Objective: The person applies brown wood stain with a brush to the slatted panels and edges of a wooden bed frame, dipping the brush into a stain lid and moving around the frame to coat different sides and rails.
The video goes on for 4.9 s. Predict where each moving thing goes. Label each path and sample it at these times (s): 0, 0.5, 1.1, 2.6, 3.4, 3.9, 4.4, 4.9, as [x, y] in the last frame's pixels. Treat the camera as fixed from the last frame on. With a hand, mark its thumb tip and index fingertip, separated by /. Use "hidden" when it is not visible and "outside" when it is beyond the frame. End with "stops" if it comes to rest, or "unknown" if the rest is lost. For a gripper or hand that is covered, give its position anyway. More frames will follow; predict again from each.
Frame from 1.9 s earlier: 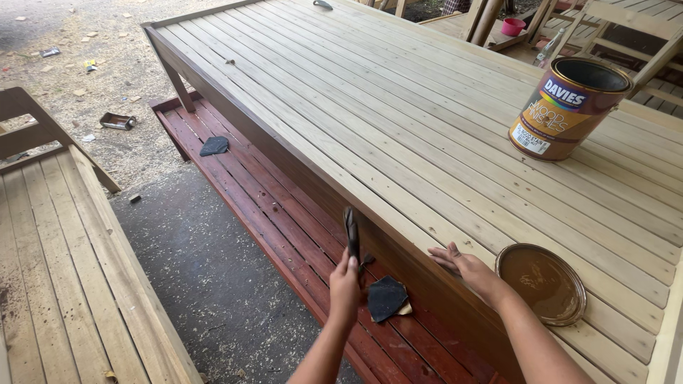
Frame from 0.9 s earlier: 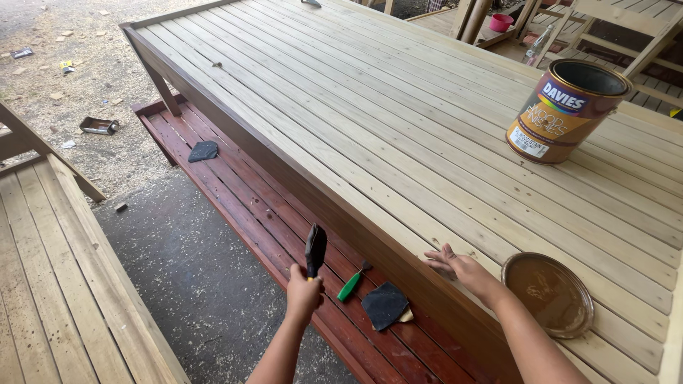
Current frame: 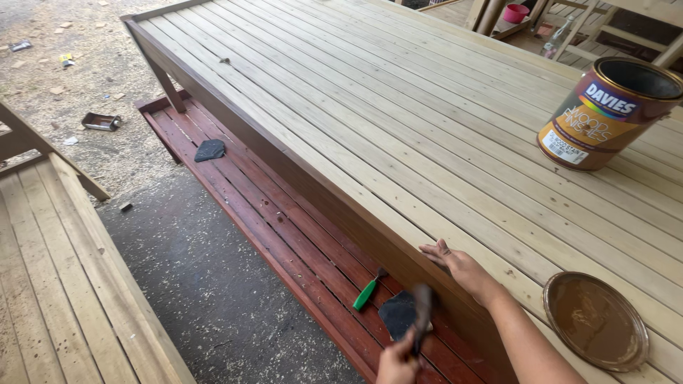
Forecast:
paintbrush with black handle: [420, 318] [278, 192] [340, 229] [516, 348] [557, 267] [554, 273] [546, 279] [537, 240]
left hand: [416, 359]/[414, 329] [281, 213]/[281, 202] [347, 255]/[351, 252] [478, 373]/[499, 340] [532, 267]/[526, 266] [526, 274]/[522, 275] [526, 269]/[537, 268] [537, 231]/[536, 226]
right hand: [440, 240]/[423, 249] [405, 228]/[397, 234] [407, 231]/[397, 240] [608, 333]/[604, 319] [586, 344]/[602, 330] [556, 354]/[636, 335] [538, 345]/[625, 329] [516, 313]/[591, 295]

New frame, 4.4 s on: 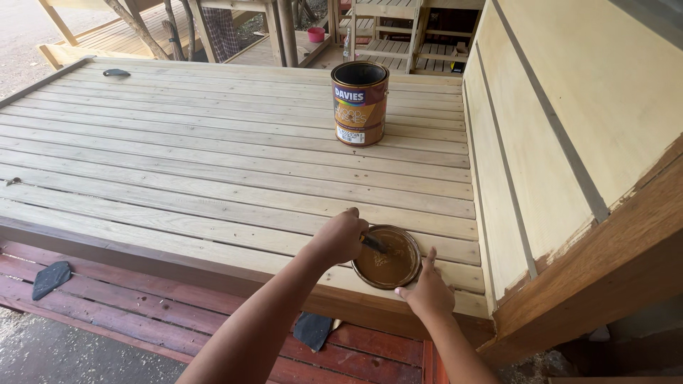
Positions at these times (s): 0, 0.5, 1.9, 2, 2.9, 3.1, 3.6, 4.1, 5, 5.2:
paintbrush with black handle: [369, 241] [347, 216] [337, 223] [340, 220] [349, 218] [349, 224] [342, 216] [375, 231] [507, 314] [515, 321]
left hand: [353, 241]/[361, 236] [345, 210]/[342, 207] [343, 200]/[336, 206] [345, 201]/[338, 206] [350, 202]/[343, 207] [355, 208]/[347, 215] [335, 200]/[333, 211] [346, 198]/[355, 213] [532, 298]/[509, 305] [541, 303]/[518, 312]
right hand: [395, 291]/[437, 247] [375, 276]/[413, 234] [368, 281]/[401, 234] [370, 282]/[401, 239] [405, 298]/[449, 266] [400, 298]/[450, 267] [395, 295]/[444, 258] [473, 261]/[471, 258] [532, 280]/[566, 263] [530, 279]/[570, 255]

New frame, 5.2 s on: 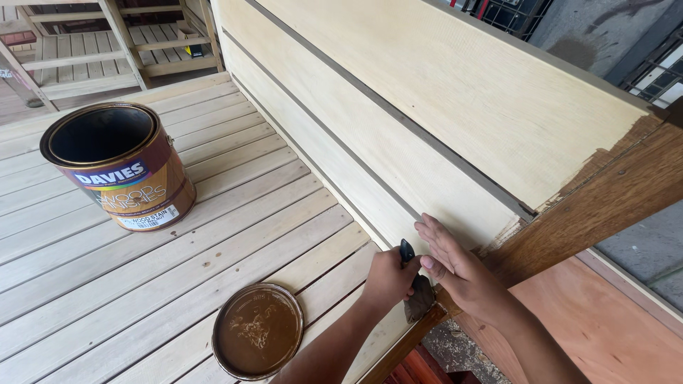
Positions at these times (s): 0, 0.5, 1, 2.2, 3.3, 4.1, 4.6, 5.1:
paintbrush with black handle: [416, 284] [416, 283] [417, 287] [409, 294] [421, 286] [390, 313] [407, 286] [375, 295]
left hand: [422, 258]/[412, 274] [423, 265]/[405, 271] [426, 263]/[416, 274] [407, 276]/[406, 284] [432, 270]/[419, 271] [403, 301]/[393, 292] [416, 268]/[406, 264] [375, 271]/[375, 264]
right hand: [425, 258]/[425, 216] [430, 261]/[432, 221] [418, 254]/[420, 217] [432, 248]/[428, 219] [422, 228]/[415, 204] [429, 235]/[423, 213] [410, 245]/[409, 221] [355, 259]/[352, 252]

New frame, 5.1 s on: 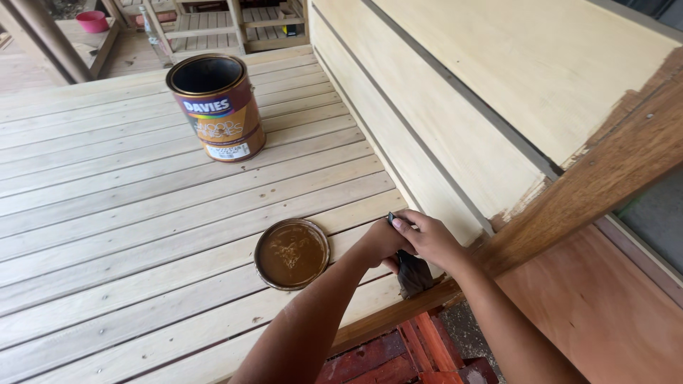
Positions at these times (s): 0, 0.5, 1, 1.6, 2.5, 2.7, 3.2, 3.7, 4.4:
paintbrush with black handle: [410, 265] [371, 287] [312, 309] [421, 268] [318, 304] [279, 320] [155, 367] [196, 352] [342, 280]
left hand: [413, 242]/[416, 237] [382, 271]/[384, 262] [320, 281]/[328, 275] [425, 235]/[427, 232] [324, 263]/[330, 267] [286, 274]/[295, 280] [165, 335]/[180, 325] [211, 323]/[222, 306] [360, 246]/[365, 240]
right hand: [396, 225]/[396, 221] [357, 232]/[348, 236] [293, 250]/[285, 255] [410, 212]/[398, 219] [300, 245]/[295, 252] [259, 259]/[256, 266] [126, 300]/[130, 315] [192, 279]/[184, 290] [333, 220]/[325, 223]

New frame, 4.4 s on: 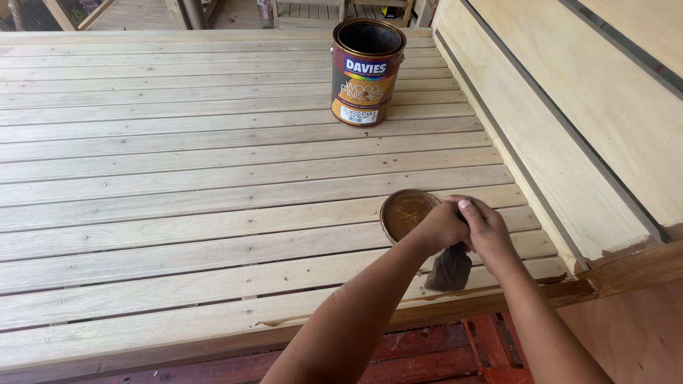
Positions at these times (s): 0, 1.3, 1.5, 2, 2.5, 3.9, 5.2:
paintbrush with black handle: [451, 260] [460, 280] [457, 283] [375, 294] [268, 306] [318, 293] [66, 331]
left hand: [475, 232]/[477, 227] [479, 232]/[480, 238] [478, 229]/[481, 237] [390, 239]/[397, 243] [288, 246]/[298, 249] [320, 231]/[326, 233] [102, 261]/[109, 265]
right hand: [463, 201]/[447, 202] [468, 221]/[445, 220] [471, 224]/[450, 223] [381, 232]/[363, 230] [266, 239]/[254, 242] [301, 224]/[292, 235] [66, 252]/[61, 259]

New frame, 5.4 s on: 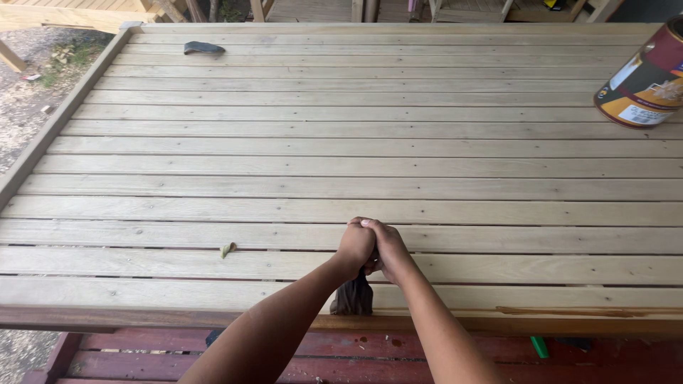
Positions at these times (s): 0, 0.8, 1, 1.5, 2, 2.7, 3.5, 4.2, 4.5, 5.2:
paintbrush with black handle: [356, 288] [497, 293] [527, 293] [456, 292] [313, 291] [275, 295] [393, 293] [269, 291] [211, 288] [139, 280]
left hand: [369, 231]/[374, 236] [493, 229]/[500, 233] [519, 228]/[529, 233] [463, 231]/[471, 239] [332, 232]/[340, 235] [303, 234]/[310, 238] [399, 235]/[404, 239] [288, 234]/[295, 239] [240, 232]/[249, 237] [171, 226]/[170, 236]
right hand: [367, 219]/[352, 228] [489, 221]/[471, 230] [516, 220]/[498, 230] [459, 222]/[440, 227] [321, 223]/[308, 227] [293, 228]/[280, 230] [387, 223]/[376, 230] [278, 225]/[270, 226] [220, 226]/[216, 225] [136, 218]/[136, 220]

